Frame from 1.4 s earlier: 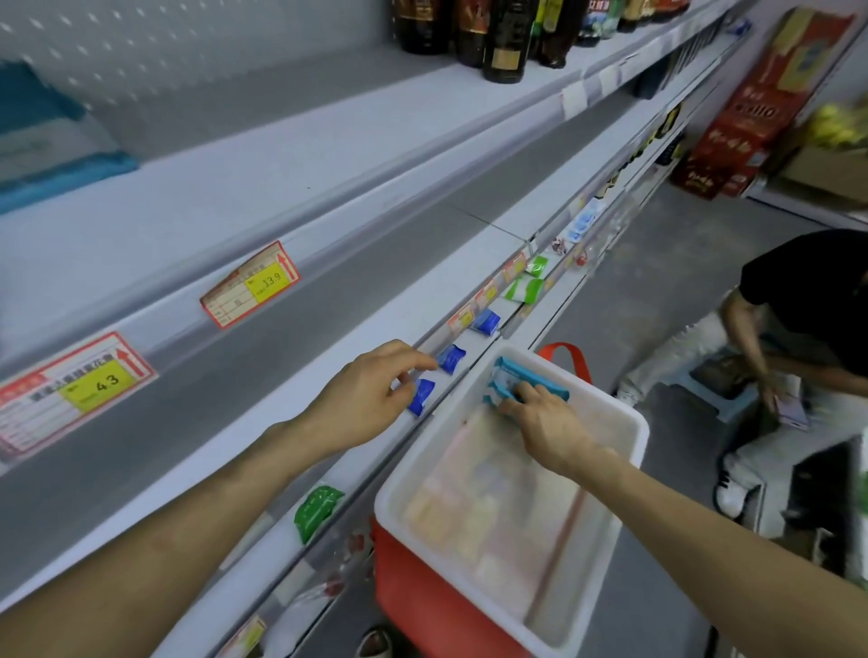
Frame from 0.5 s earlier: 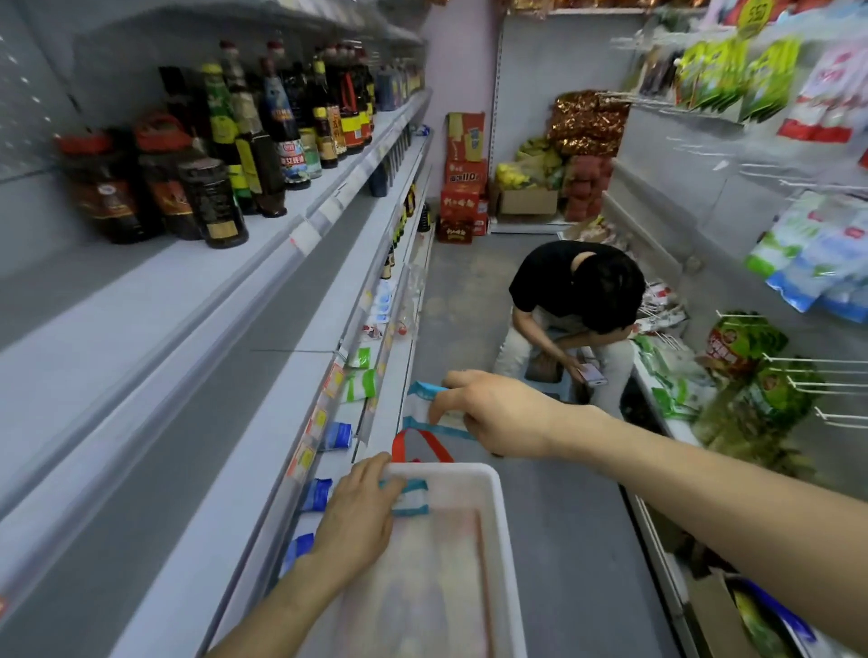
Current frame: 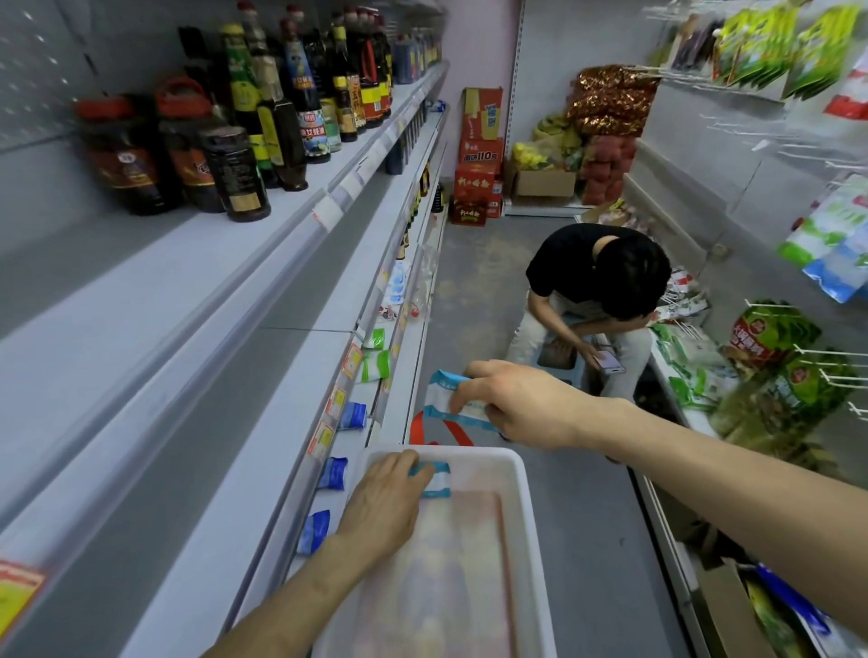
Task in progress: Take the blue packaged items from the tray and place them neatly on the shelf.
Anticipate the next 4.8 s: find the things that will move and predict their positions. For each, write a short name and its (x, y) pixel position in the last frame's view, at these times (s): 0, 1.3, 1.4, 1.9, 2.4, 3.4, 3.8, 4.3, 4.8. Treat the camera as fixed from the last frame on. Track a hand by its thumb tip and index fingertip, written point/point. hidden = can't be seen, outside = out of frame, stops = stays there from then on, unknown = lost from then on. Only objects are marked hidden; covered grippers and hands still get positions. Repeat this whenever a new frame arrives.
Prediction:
blue and white wipes pack: (458, 402) (434, 382) (422, 362) (82, 344) outside outside outside stops
blue and white wipes pack: (429, 480) (399, 456) (372, 434) outside outside hidden hidden hidden hidden
left hand: (413, 496)/(432, 462) (371, 479)/(405, 458) (331, 453)/(369, 430) outside outside unknown
right hand: (493, 408)/(452, 406) (473, 375)/(433, 390) (451, 353)/(410, 371) (155, 313)/(80, 359) outside outside outside unknown

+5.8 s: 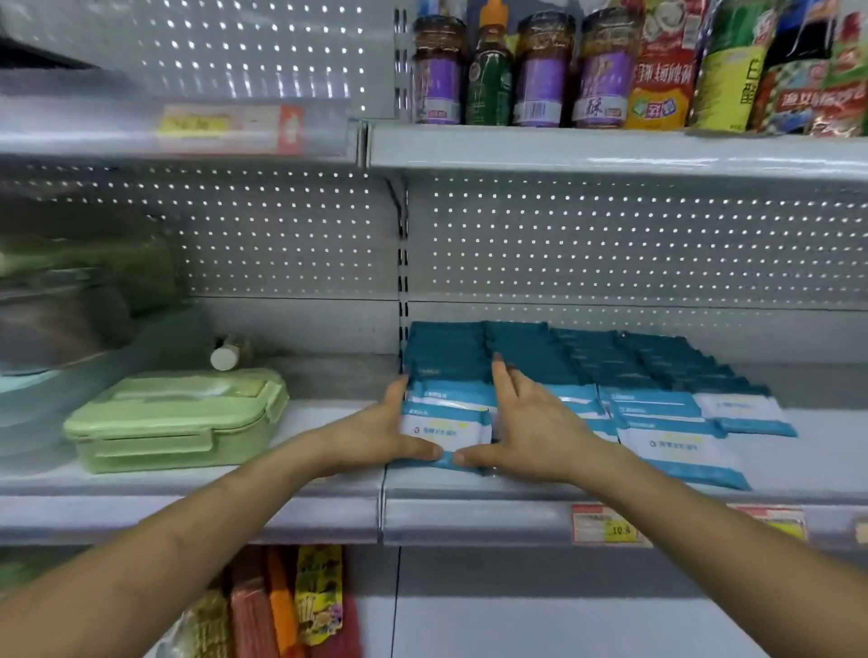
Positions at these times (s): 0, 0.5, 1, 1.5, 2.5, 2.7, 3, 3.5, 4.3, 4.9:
blue and white wipes pack: (445, 431) (459, 420) (455, 402) (454, 394) (451, 385) stops
blue and white wipes pack: (590, 434) (590, 434) (590, 434) (590, 434) (590, 434) (569, 451) (575, 448) (562, 404) (568, 391) (613, 381)
row of blue wipes packs: (448, 369) (448, 361) (447, 357) (451, 354) (445, 348) stops
left hand: (437, 453)/(419, 381) (465, 450)/(428, 358) (454, 424)/(406, 330) (455, 411)/(421, 316) (509, 419)/(496, 343) (552, 441)/(531, 356) (577, 469)/(556, 367) (555, 428)/(535, 346) (547, 414)/(531, 336) (669, 428)/(635, 350)
right hand: (455, 452)/(496, 349) (469, 443)/(494, 348) (461, 423)/(481, 332) (460, 408)/(478, 326) (559, 424)/(556, 343) (586, 452)/(575, 362) (597, 467)/(576, 366) (559, 424)/(550, 337) (560, 411)/(551, 335) (658, 414)/(640, 350)

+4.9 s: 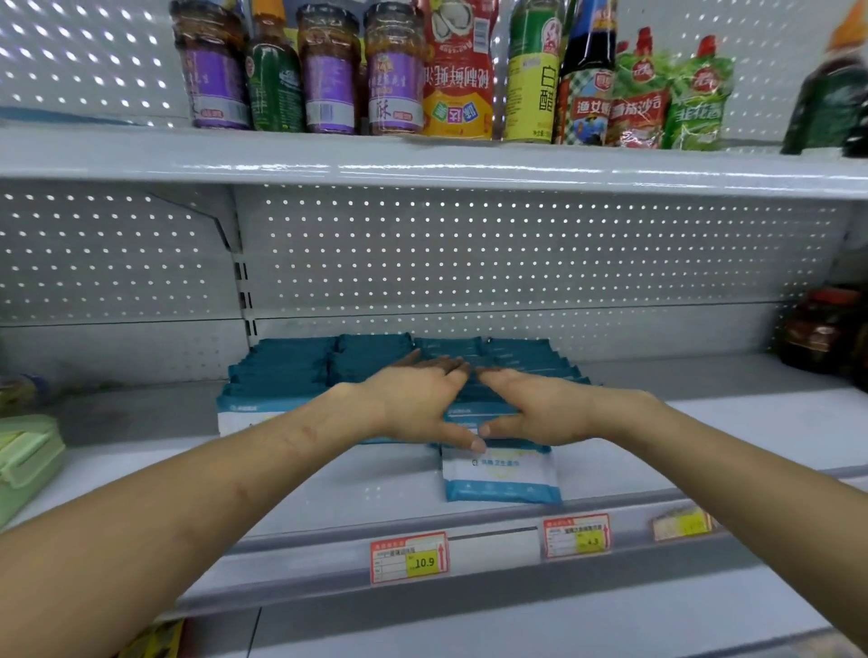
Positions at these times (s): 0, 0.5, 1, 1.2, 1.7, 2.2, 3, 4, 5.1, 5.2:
blue and white wipes pack: (572, 411) (572, 411) (572, 411) (572, 411) (572, 411) (572, 411) (572, 411) (544, 375) stops
row of blue wipes packs: (481, 423) (488, 416) (468, 385) (468, 381) (467, 375) (463, 373) (455, 354) stops
left hand: (483, 444)/(467, 362) (500, 462)/(471, 400) (478, 410)/(462, 342) (475, 403)/(456, 339) (454, 420)/(454, 342) (445, 413)/(445, 334) (565, 426)/(536, 357) (520, 399)/(517, 331) (223, 404)/(197, 378) (201, 405)/(162, 385)
right hand: (474, 430)/(471, 362) (510, 459)/(490, 389) (481, 401)/(475, 339) (476, 397)/(472, 336) (490, 414)/(471, 342) (480, 398)/(465, 335) (597, 433)/(567, 362) (555, 383)/(545, 327) (321, 407)/(295, 374) (293, 412)/(259, 387)

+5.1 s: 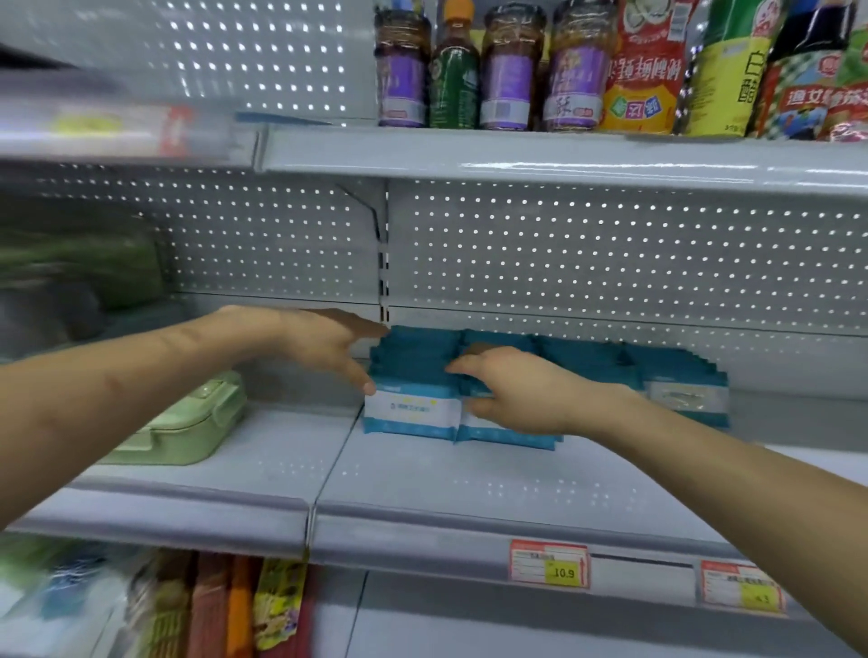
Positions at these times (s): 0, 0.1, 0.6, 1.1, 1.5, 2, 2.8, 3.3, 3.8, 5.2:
blue and white wipes pack: (412, 408) (412, 406) (406, 410) (501, 399) (623, 400) (603, 404) (614, 403) stops
blue and white wipes pack: (507, 423) (507, 423) (507, 423) (507, 423) (507, 423) (507, 423) (500, 417) (512, 432) (515, 448) (690, 404)
left hand: (382, 382)/(363, 356) (365, 380)/(337, 358) (326, 409)/(350, 340) (433, 414)/(437, 343) (547, 429)/(534, 362) (560, 430)/(538, 358) (478, 420)/(462, 341) (475, 426)/(461, 348) (471, 426)/(456, 346) (554, 421)/(532, 345)
right hand: (466, 398)/(442, 363) (439, 399)/(410, 371) (423, 407)/(393, 409) (532, 390)/(490, 390) (652, 397)/(606, 399) (629, 402)/(592, 396) (531, 423)/(507, 405) (531, 422)/(504, 414) (532, 443)/(507, 446) (695, 402)/(681, 405)

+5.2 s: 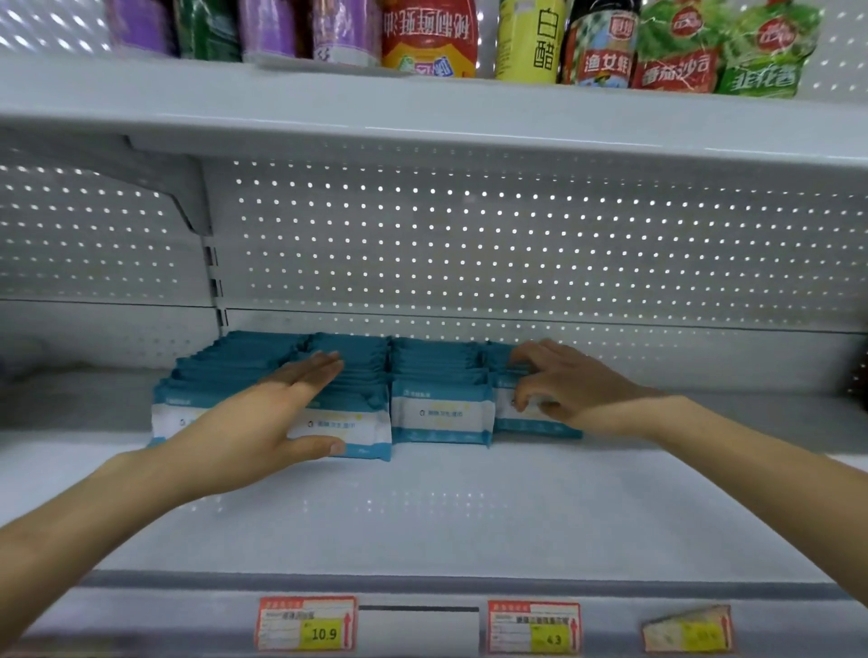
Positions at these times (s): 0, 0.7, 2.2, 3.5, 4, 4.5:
blue and white wipes pack: (339, 426) (345, 426) (547, 391) (534, 413) stops
left hand: (345, 440)/(342, 350) (318, 430)/(347, 386) (547, 380)/(587, 379) (463, 368)/(491, 353) (302, 378)/(318, 367) (173, 413)/(196, 393)
right hand: (539, 405)/(523, 408) (487, 407)/(464, 399) (658, 422)/(642, 413) (588, 418)/(572, 404) (420, 427)/(401, 412) (294, 438)/(276, 423)

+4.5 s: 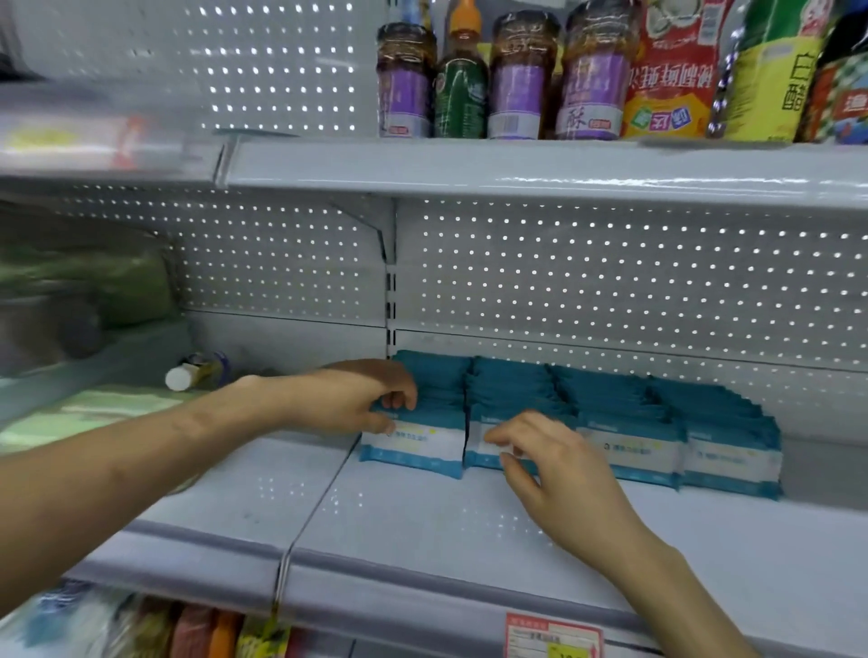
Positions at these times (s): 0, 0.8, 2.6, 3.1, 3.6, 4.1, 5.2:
blue and white wipes pack: (414, 440) (411, 449) (654, 458) (646, 461) stops
blue and white wipes pack: hidden hidden (412, 434) (412, 434) (410, 435) (409, 435) (449, 453)
left hand: (393, 425)/(409, 409) (390, 440)/(412, 451) (608, 427)/(639, 430) (461, 400)/(482, 394) (376, 427)/(399, 427) (385, 435)/(403, 442) (443, 451)/(488, 458)
right hand: (507, 461)/(492, 445) (518, 458)/(503, 442) (732, 464)/(715, 448) (703, 471)/(684, 447) (567, 465)/(549, 447) (571, 471)/(552, 457) (612, 471)/(596, 459)

